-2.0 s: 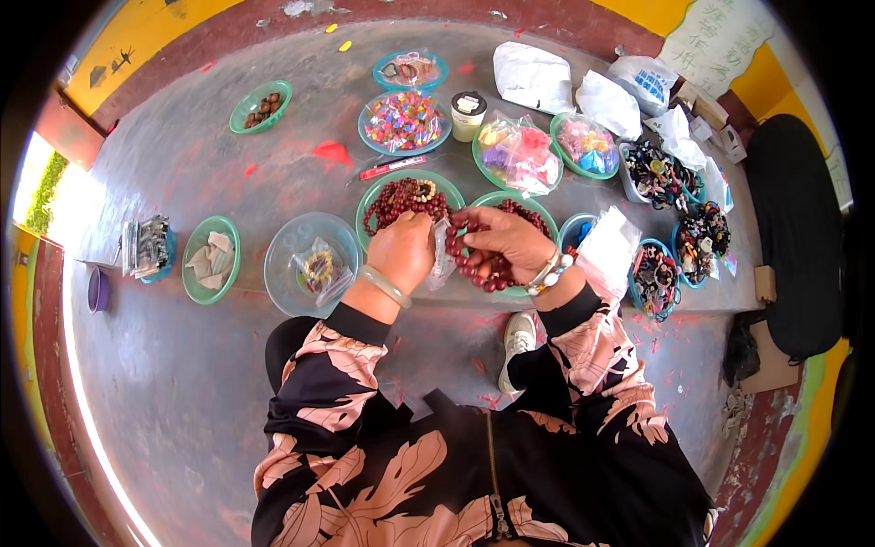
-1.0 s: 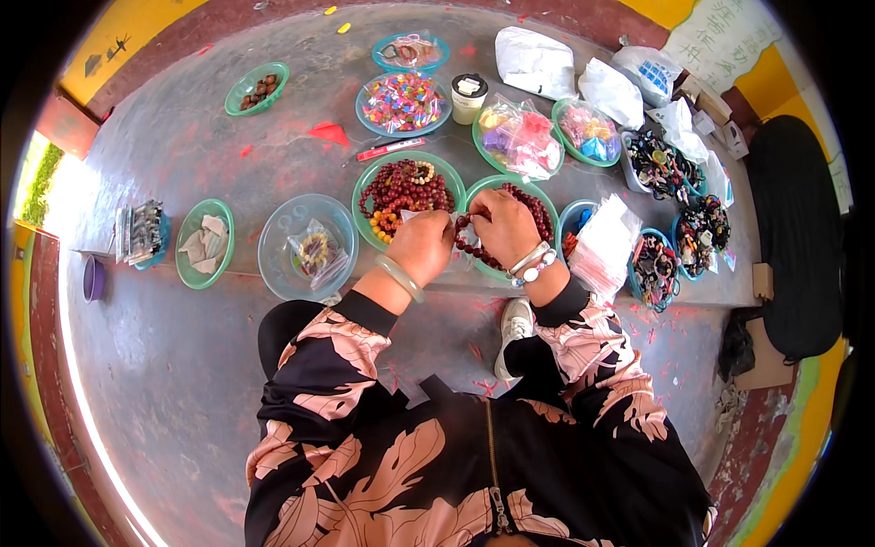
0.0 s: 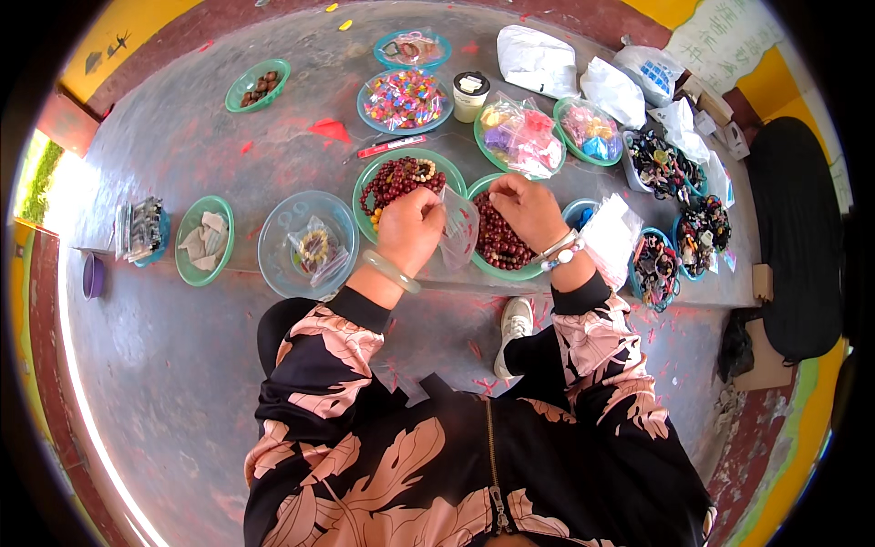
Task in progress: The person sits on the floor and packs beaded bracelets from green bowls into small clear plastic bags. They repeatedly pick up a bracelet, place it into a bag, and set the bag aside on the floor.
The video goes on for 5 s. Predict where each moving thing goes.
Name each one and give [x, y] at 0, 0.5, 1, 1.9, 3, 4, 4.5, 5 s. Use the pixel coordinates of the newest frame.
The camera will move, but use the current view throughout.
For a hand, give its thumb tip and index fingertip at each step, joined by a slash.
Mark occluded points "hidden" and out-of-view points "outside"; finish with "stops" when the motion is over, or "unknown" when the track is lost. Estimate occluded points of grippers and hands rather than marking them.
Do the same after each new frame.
small clear zip bag: [458, 228] [438, 230] [439, 232] [443, 235] [448, 243] [449, 253] [453, 253] [456, 226]
dark red bead bracelet: [457, 241] [435, 241] [436, 244] [440, 248] hidden hidden hidden hidden
dark red bead bracelet: hidden hidden hidden [555, 164] [473, 229] [464, 248] [462, 257] hidden
left hand: [440, 207]/[438, 211] [430, 206]/[426, 207] [430, 205]/[425, 207] [436, 210]/[430, 213] [437, 217]/[433, 217] [443, 225]/[440, 221] [447, 225]/[443, 227] [431, 201]/[434, 207]
right hand: [495, 196]/[497, 192] [531, 189]/[531, 190] [523, 232]/[521, 231] [583, 146]/[559, 144] [472, 241]/[472, 226] [467, 234]/[466, 224] [460, 228]/[466, 222] [479, 184]/[483, 177]

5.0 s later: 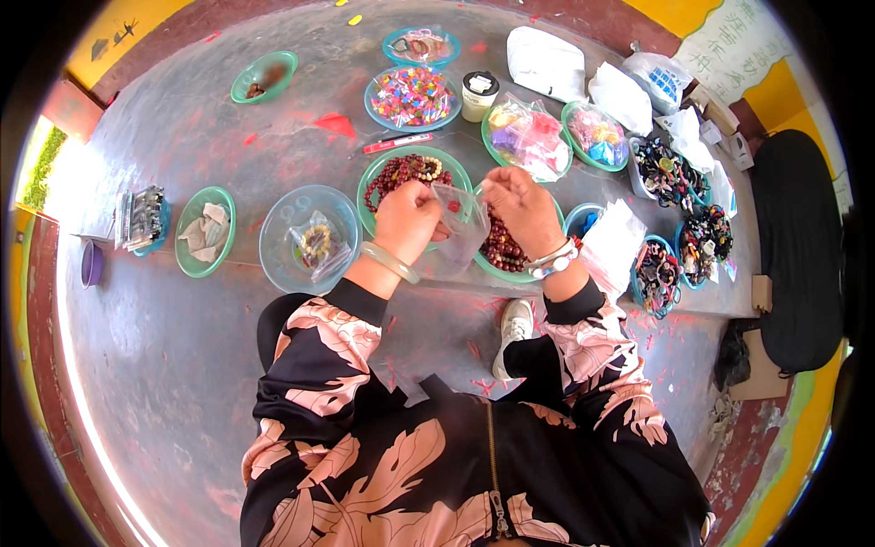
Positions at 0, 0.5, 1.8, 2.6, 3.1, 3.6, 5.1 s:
small clear zip bag: [461, 227] [460, 196] [488, 196] [461, 167] [462, 175] [440, 156] [413, 156]
left hand: [436, 200]/[439, 207] [417, 162]/[424, 166] [466, 225]/[472, 216] [441, 193]/[452, 183] [449, 212]/[455, 186] [432, 197]/[438, 179] [395, 168]/[412, 161]
right hand: [486, 185]/[490, 178] [453, 219]/[449, 206] [536, 162]/[523, 158] [490, 189]/[480, 176] [489, 185]/[482, 173] [481, 199]/[473, 174] [492, 197]/[482, 172]

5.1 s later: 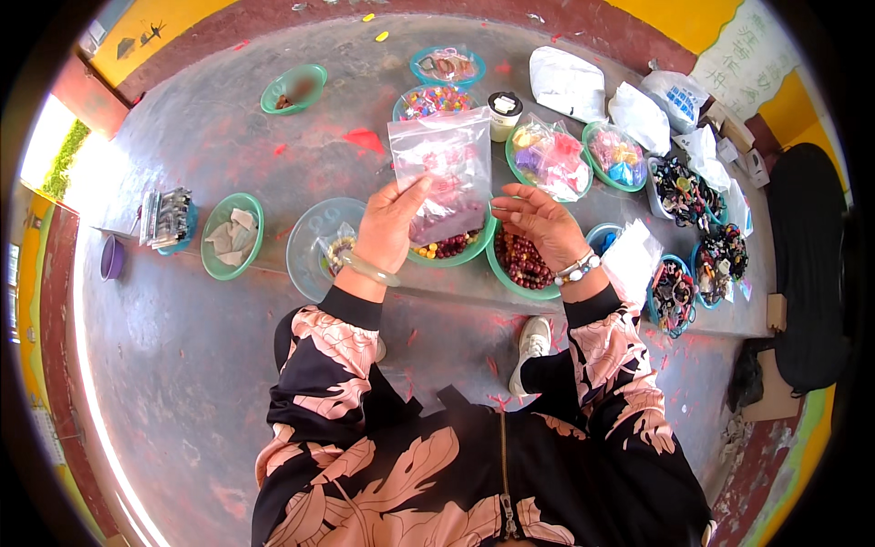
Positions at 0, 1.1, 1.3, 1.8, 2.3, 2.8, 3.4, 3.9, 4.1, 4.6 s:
small clear zip bag: [443, 175] [476, 206] [474, 205] [481, 212] [496, 234] [487, 248] [490, 251] [467, 252] [472, 245] [471, 251]
dark red bead bracelet: hidden hidden hidden [553, 222] [611, 203] [587, 233] [546, 277] [509, 280] stops
left hand: [426, 186]/[442, 180] [457, 217]/[459, 209] [453, 216]/[457, 207] [463, 224]/[467, 216] [474, 240]/[476, 237] [464, 245]/[466, 243] [470, 243]/[471, 225] [478, 234]/[470, 253] [476, 236]/[471, 250] [468, 243]/[477, 250]
right hand: [516, 216]/[507, 192] [539, 262]/[544, 253] [534, 270]/[538, 262] [571, 226]/[569, 220] [633, 175]/[611, 173] [570, 226]/[569, 227] [527, 252]/[523, 256] [494, 246]/[502, 251] [499, 242]/[506, 247] [493, 248]/[495, 254]

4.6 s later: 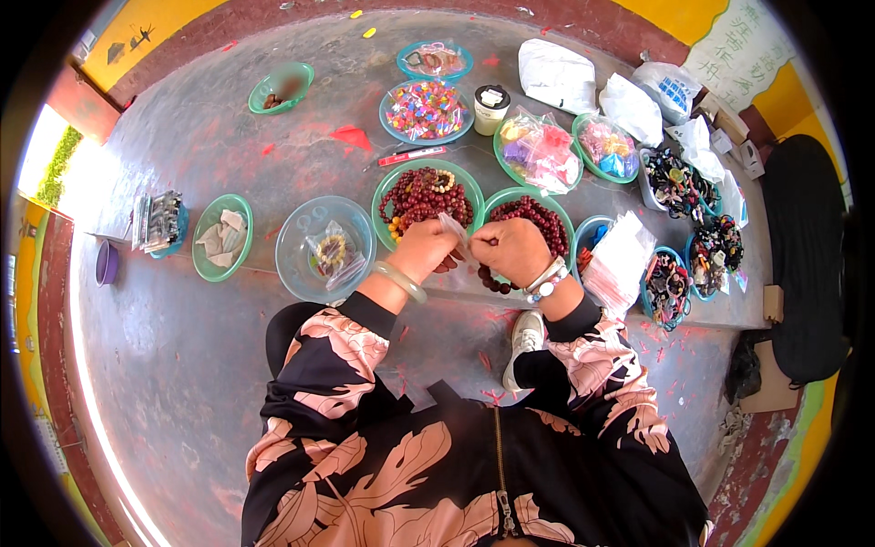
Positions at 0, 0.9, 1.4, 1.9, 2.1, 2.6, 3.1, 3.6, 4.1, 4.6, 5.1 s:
small clear zip bag: [457, 246] [458, 250] [465, 274] [476, 269] [474, 262] [472, 205] [477, 193] [463, 184] [465, 210] [390, 184] [325, 244]
dark red bead bracelet: [495, 276] [489, 244] [481, 257] [483, 269] hidden hidden hidden hidden hidden hidden hidden
left hand: [454, 238]/[463, 245] [462, 246]/[461, 258] [461, 244]/[463, 262] [466, 244]/[468, 264] [460, 239]/[466, 257] [429, 182]/[457, 199] [438, 206]/[446, 204] [452, 225]/[455, 210] [454, 227]/[458, 215] [391, 204]/[400, 198] [330, 247]/[332, 246]
right hand: [478, 242]/[480, 248] [488, 217]/[480, 216] [485, 242]/[488, 238] [484, 244]/[484, 238] [484, 243]/[488, 231] [478, 251]/[477, 221] [492, 213]/[476, 198] [485, 224]/[478, 194] [488, 218]/[477, 205] [489, 208]/[480, 205] [488, 226]/[475, 224]

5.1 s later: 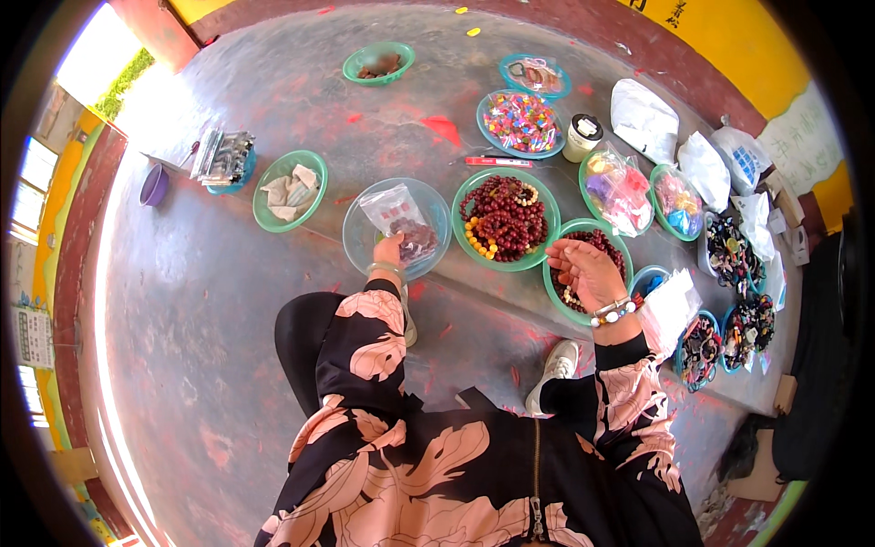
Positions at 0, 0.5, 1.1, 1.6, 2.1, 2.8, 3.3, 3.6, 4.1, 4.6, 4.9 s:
small clear zip bag: [399, 223] [403, 210] [401, 204] [403, 210] [414, 223] stops
small clear zip bag: hidden hidden hidden hidden hidden hidden [672, 297] [673, 297] [688, 289] [547, 297] [536, 304]
left hand: [402, 227]/[403, 227] [409, 237]/[398, 221] [426, 224]/[418, 200] [425, 210]/[411, 199] [484, 226]/[483, 226] [552, 284]/[543, 282] [564, 285]/[552, 284] [564, 288]/[553, 284] [567, 292]/[551, 290] [555, 303]/[565, 280] [539, 285]/[541, 281]
right hand: [571, 250]/[559, 245] [564, 255]/[552, 251] [554, 260]/[543, 261] [559, 270]/[548, 271] [727, 280]/[717, 270] [650, 317]/[656, 312] [653, 310]/[652, 313] [664, 310]/[664, 313] [705, 294]/[704, 294] [568, 306]/[568, 305] [571, 301]/[571, 302]

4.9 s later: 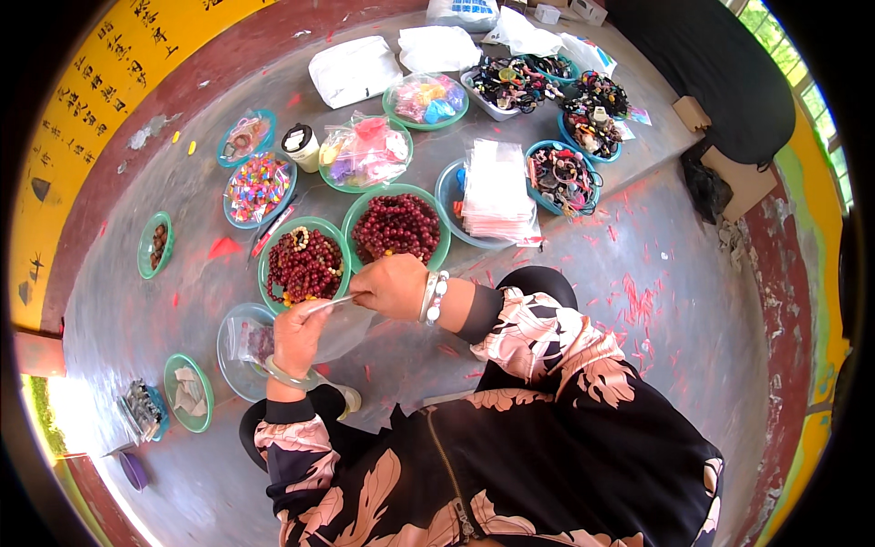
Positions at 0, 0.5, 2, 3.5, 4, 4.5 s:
small clear zip bag: [342, 325] [343, 317] [341, 316] [334, 307] [333, 286] [333, 283]
left hand: [330, 311]/[332, 305] [320, 304]/[321, 299] [338, 314]/[341, 308] [329, 311]/[317, 279] [341, 293]/[326, 297] [337, 300]/[333, 293]
right hand: [359, 297]/[366, 294] [351, 297]/[355, 290] [355, 317]/[361, 311] [345, 305]/[356, 301] [346, 290]/[360, 288] [346, 285]/[357, 288]

